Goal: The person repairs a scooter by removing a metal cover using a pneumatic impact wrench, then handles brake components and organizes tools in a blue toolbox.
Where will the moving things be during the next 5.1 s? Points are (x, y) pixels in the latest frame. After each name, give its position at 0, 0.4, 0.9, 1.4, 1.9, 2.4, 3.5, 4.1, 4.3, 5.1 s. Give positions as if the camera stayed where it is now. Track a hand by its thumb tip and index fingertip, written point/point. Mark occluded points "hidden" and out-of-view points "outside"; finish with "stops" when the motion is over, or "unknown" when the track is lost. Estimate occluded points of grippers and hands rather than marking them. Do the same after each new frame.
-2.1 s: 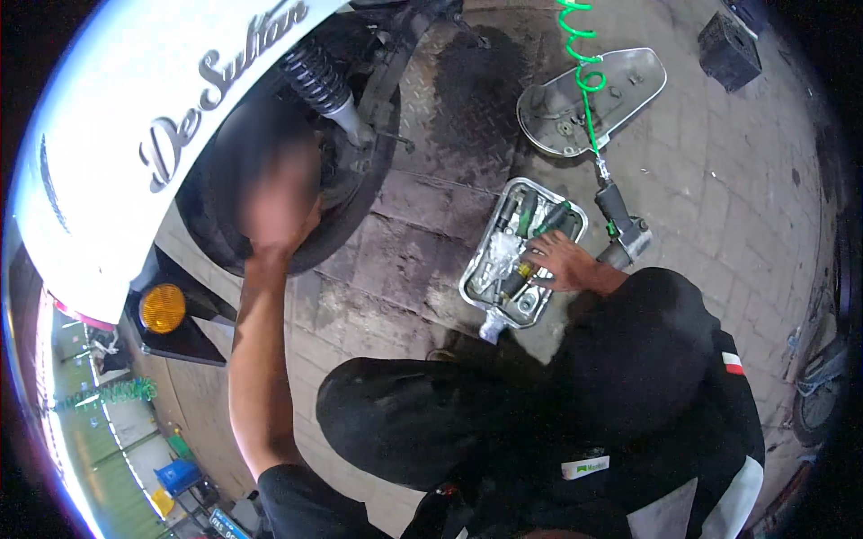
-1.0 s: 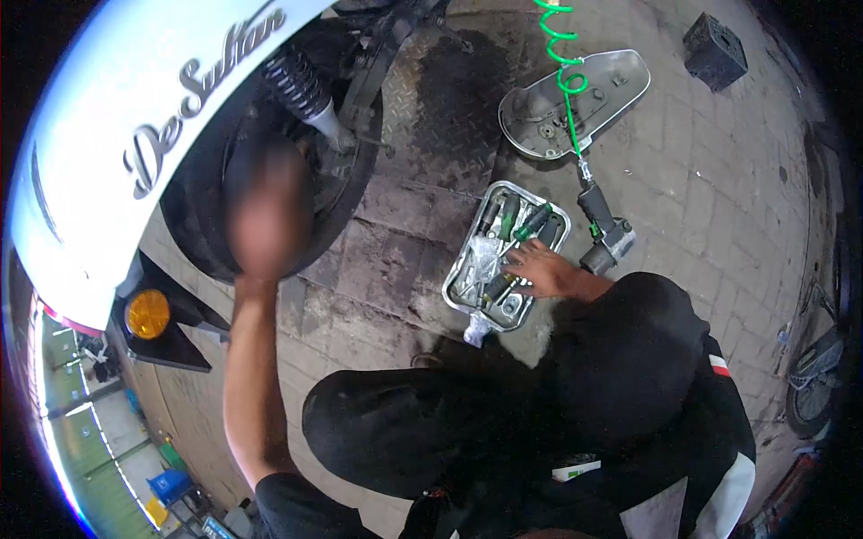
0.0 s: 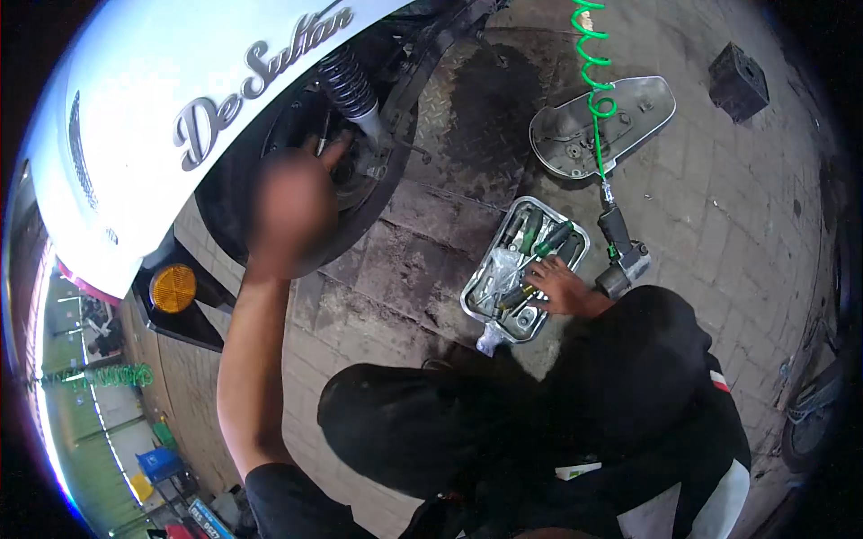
screwdriver with black and yellow handle: (523, 292) (523, 292) (522, 291) (524, 282) (505, 115) (464, 83) (616, 134) (498, 156) (497, 155) (498, 181)
dark metal brake caliper: (340, 162) (336, 168) (331, 175) (323, 204) (393, 149) (389, 118) (419, 122) (419, 109) (424, 106) (445, 140)
left hand: (320, 196)/(340, 139) (316, 185)/(343, 132) (307, 195)/(332, 145) (319, 227)/(335, 170) (395, 123)/(381, 135) (322, 161)/(377, 116) (343, 149)/(398, 86) (359, 116)/(410, 76) (362, 111)/(414, 75) (444, 147)/(447, 129)
right hand: (535, 303)/(527, 277) (535, 302)/(527, 277) (531, 303)/(525, 276) (533, 292)/(533, 267) (473, 165)/(464, 101) (414, 129)/(418, 115) (608, 158)/(593, 110) (523, 170)/(500, 131) (515, 177)/(493, 133) (494, 169)/(500, 181)

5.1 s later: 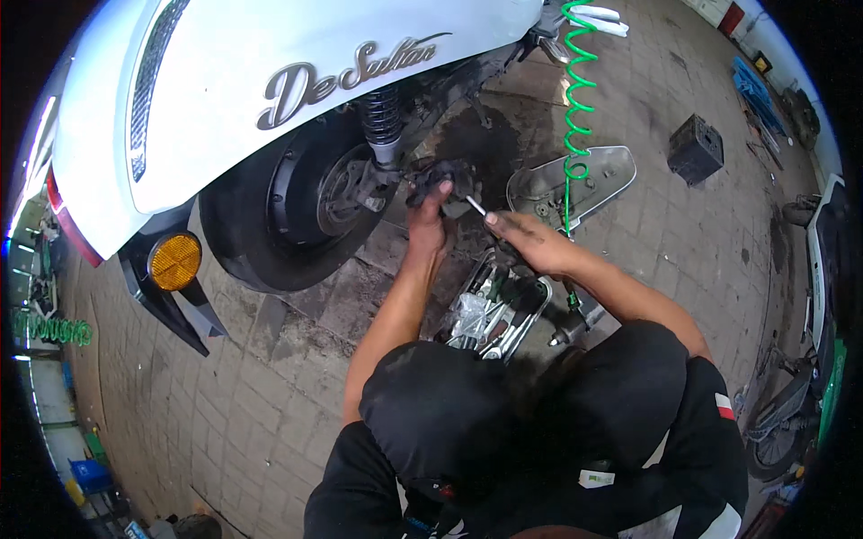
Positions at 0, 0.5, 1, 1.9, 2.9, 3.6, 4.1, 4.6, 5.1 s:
screwdriver with black and yellow handle: (494, 224) (495, 207) (491, 203) (488, 210) (500, 206) (499, 204) (492, 219) (482, 207) (480, 189)
dark metal brake caliper: (442, 185) (447, 162) (445, 165) (441, 180) (443, 159) (449, 158) (441, 165) (437, 179) (435, 173)
left hand: (443, 190)/(444, 175) (434, 153)/(447, 147) (432, 153)/(457, 149) (436, 167)/(450, 164) (426, 140)/(440, 138) (435, 142)/(450, 140) (449, 152)/(434, 140) (443, 164)/(428, 152) (430, 161)/(427, 152)
right hand: (492, 213)/(487, 227) (493, 207)/(501, 218) (493, 196)/(482, 207) (484, 210)/(496, 225) (498, 198)/(496, 213) (498, 190)/(490, 213) (489, 188)/(482, 225) (477, 203)/(488, 222) (472, 193)/(486, 208)

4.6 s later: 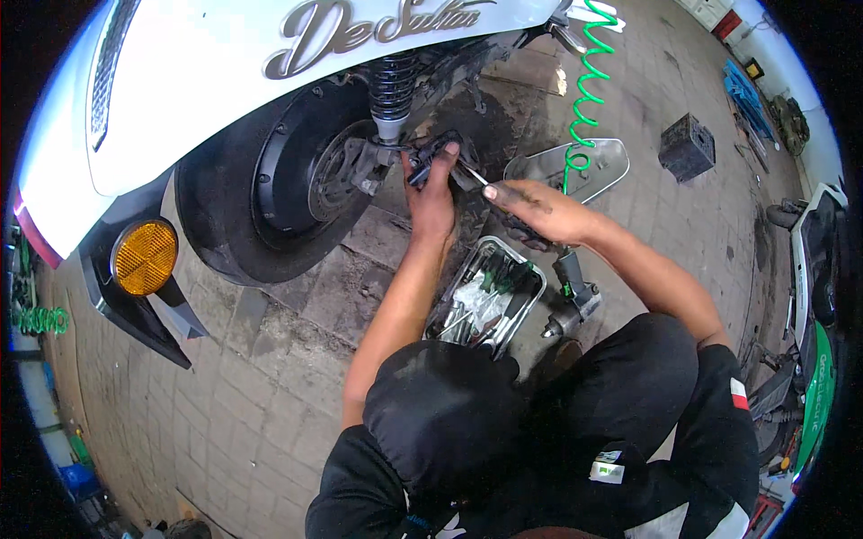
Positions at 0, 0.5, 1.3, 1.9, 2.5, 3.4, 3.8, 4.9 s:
screwdriver with black and yellow handle: (492, 193) (489, 173) (515, 184) (531, 180) (500, 170) (507, 180) (503, 184) (497, 184)
dark metal brake caliper: (442, 160) (440, 154) (455, 131) (458, 126) (454, 132) (460, 145) (461, 155) (449, 140)
left hand: (452, 145)/(432, 132) (436, 141)/(430, 132) (440, 112)/(457, 108) (440, 106)/(450, 102) (449, 110)/(440, 102) (445, 124)/(453, 119) (433, 135)/(460, 131) (440, 116)/(423, 112)
right hand: (489, 188)/(494, 209) (483, 177)/(491, 194) (503, 190)/(511, 202) (522, 184)/(522, 186) (503, 159)/(492, 178) (502, 182)/(500, 192) (498, 187)/(509, 212) (490, 158)/(479, 178)

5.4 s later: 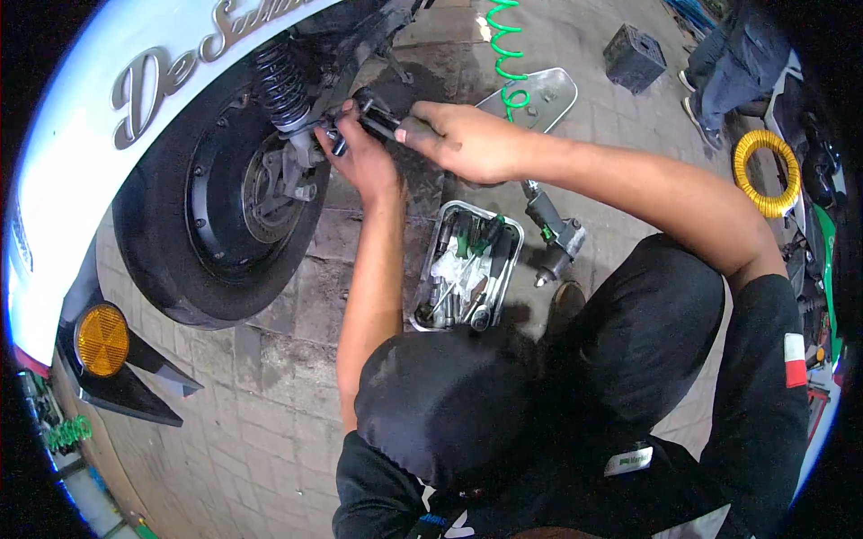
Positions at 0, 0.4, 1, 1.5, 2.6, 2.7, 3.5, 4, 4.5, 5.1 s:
screwdriver with black and yellow handle: (402, 132) (403, 124) (442, 136) (423, 118) (427, 155) (428, 157) (489, 215) (482, 261) stops
dark metal brake caliper: (364, 117) (365, 113) (373, 104) (372, 102) (373, 139) (373, 140) (387, 141) (394, 145) (381, 118) (358, 156)
left hand: (349, 105)/(340, 105) (335, 110)/(344, 101) (316, 102)/(358, 80) (312, 100)/(356, 74) (341, 123)/(372, 112) (341, 127)/(371, 116) (328, 131)/(365, 111) (312, 146)/(345, 123) (323, 153)/(389, 143) (305, 199)/(344, 164)
right hand: (397, 134)/(416, 125) (397, 139)/(409, 129) (438, 148)/(444, 142) (418, 126)/(433, 125) (453, 191)/(445, 177) (456, 194)/(450, 180) (496, 242)/(485, 223) (498, 255)/(479, 243) (494, 239)/(485, 222) (498, 247)/(490, 231)

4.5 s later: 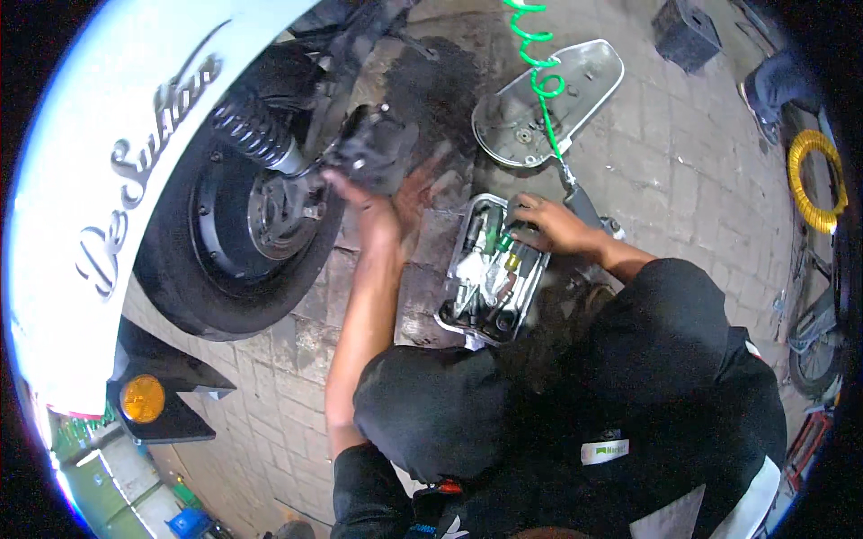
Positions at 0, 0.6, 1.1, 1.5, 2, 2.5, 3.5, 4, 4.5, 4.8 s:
dark metal brake caliper: (369, 148) (362, 174) (355, 188) (348, 214) (348, 214) (348, 214) (348, 214) (348, 214) hidden hidden
small dark brake pad: hidden hidden hidden (606, 288) (762, 412) (816, 357) hidden hidden hidden hidden
small dark brake pad: hidden hidden hidden hidden hidden outside (709, 527) (805, 303) outside outside
left hand: (324, 174)/(403, 143) (320, 208)/(361, 163) (321, 241)/(368, 215) (375, 451)/(377, 449) outside outside (735, 510)/(712, 506) (820, 249)/(796, 280) outside outside
right hand: (521, 239)/(513, 220) (526, 247)/(518, 230) (512, 260)/(504, 244) (614, 304)/(606, 288) (756, 426)/(752, 413) (757, 501)/(754, 490) unknown

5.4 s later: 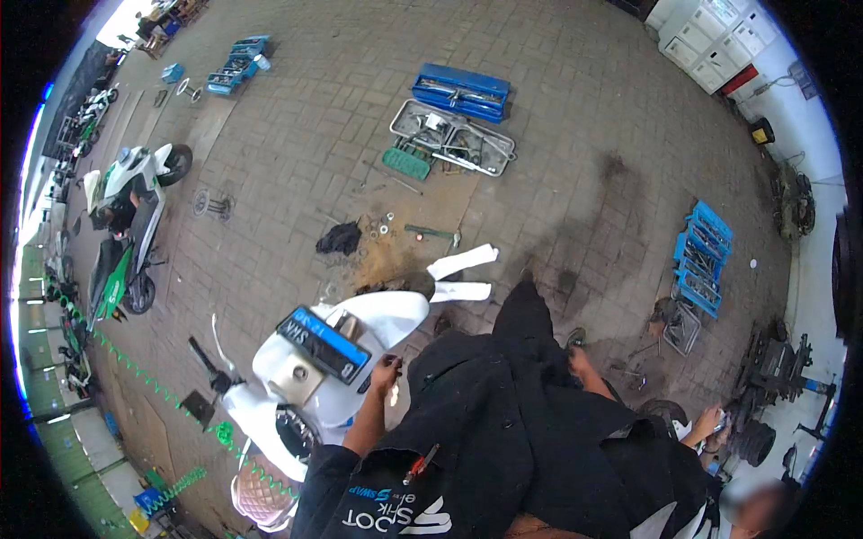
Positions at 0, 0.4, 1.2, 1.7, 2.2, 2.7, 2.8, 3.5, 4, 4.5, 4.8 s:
small dark brake pad: (612, 326) (652, 266) hidden hidden hidden hidden hidden hidden hidden hidden hidden
small dark brake pad: (394, 362) (499, 251) (538, 200) (541, 156) hidden hidden hidden hidden hidden hidden hidden
left hand: (414, 345)/(412, 348) (506, 258)/(499, 251) (546, 194)/(547, 200) (551, 153)/(548, 156) (526, 135)/(519, 133) (530, 144)/(519, 144) (530, 147)/(519, 149) (525, 155)/(515, 157) (530, 129)/(518, 129) (534, 121)/(522, 117) (537, 118)/(524, 114)
right hand: (579, 351)/(577, 345) (640, 269)/(641, 268) (624, 133)/(626, 141) (562, 104)/(559, 104) (509, 88)/(497, 76) (509, 86)/(498, 79) (511, 91)/(498, 80) (510, 87)/(493, 79) (517, 92)/(500, 83) (516, 90)/(507, 86) (515, 91)/(514, 91)

